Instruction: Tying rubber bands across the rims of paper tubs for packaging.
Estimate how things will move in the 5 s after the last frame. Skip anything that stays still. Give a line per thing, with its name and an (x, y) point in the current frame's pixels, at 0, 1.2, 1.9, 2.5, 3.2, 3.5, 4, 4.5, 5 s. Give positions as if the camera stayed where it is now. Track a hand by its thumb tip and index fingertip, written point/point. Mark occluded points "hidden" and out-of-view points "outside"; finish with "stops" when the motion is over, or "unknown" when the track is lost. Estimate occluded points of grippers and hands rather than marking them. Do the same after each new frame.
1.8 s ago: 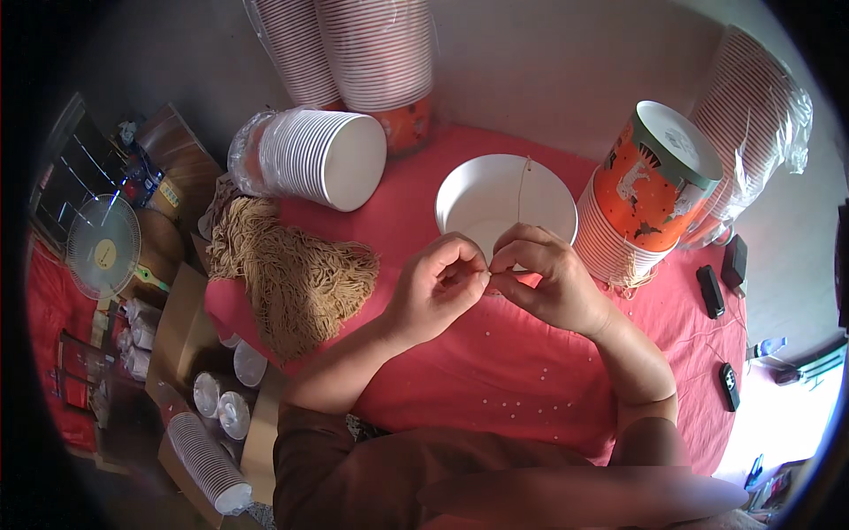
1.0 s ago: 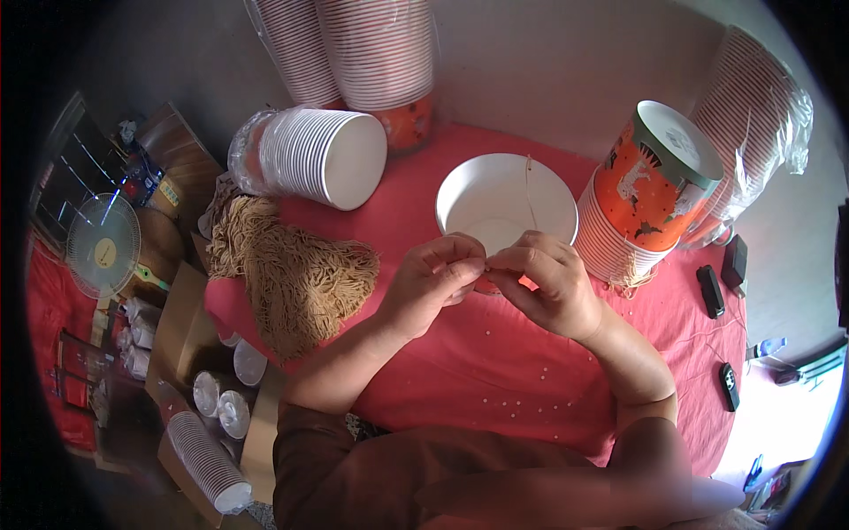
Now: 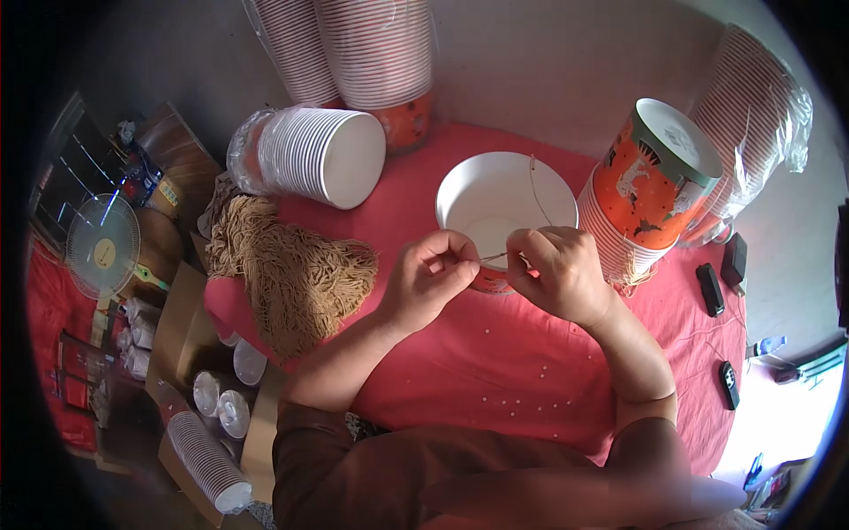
orange printed paper tub: (505, 216) (505, 219) (507, 223) (492, 242) (647, 97) (689, 114) (658, 167) stops
thin tan band: (549, 224) (520, 245) (554, 212) (534, 209) hidden hidden hidden hidden hidden
left hand: (472, 266)/(472, 264) (474, 261)/(470, 253) (480, 273)/(474, 245) (437, 221)/(433, 208) (441, 222)/(440, 218) (443, 228)/(442, 223) stops
right hand: (518, 257)/(521, 252) (535, 255)/(531, 239) (565, 213)/(571, 207) (547, 258)/(553, 211) (770, 109)/(753, 78) (763, 91)/(750, 89) (715, 131)/(711, 149) (710, 134)/(708, 156) (731, 123)/(728, 111)

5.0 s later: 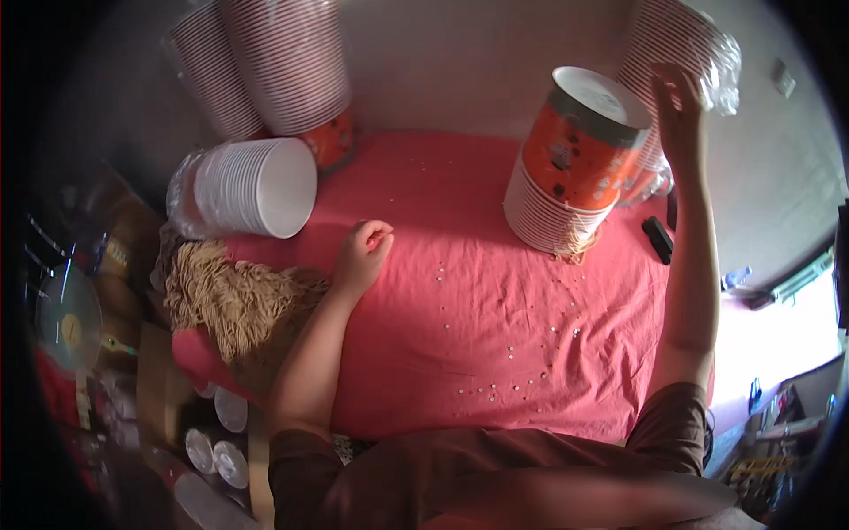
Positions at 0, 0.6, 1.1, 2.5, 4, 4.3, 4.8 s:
orange printed paper tub: (285, 188) (287, 187) (288, 194) (425, 227) (421, 225) (421, 223) (461, 217)
thin tan band: hidden hidden hidden hidden hidden (325, 209) (432, 268)
left hand: (392, 236)/(389, 230) (272, 212)/(261, 215) (264, 225)/(258, 225) (304, 259)/(303, 247) (318, 247)/(311, 245) (325, 224)/(321, 224) (423, 278)/(424, 268)
right hand: (655, 83)/(652, 72) (436, 304)/(429, 293) (435, 317)/(428, 308) (447, 284)/(435, 265) (444, 283)/(428, 255) (463, 265)/(449, 247) (456, 274)/(448, 239)

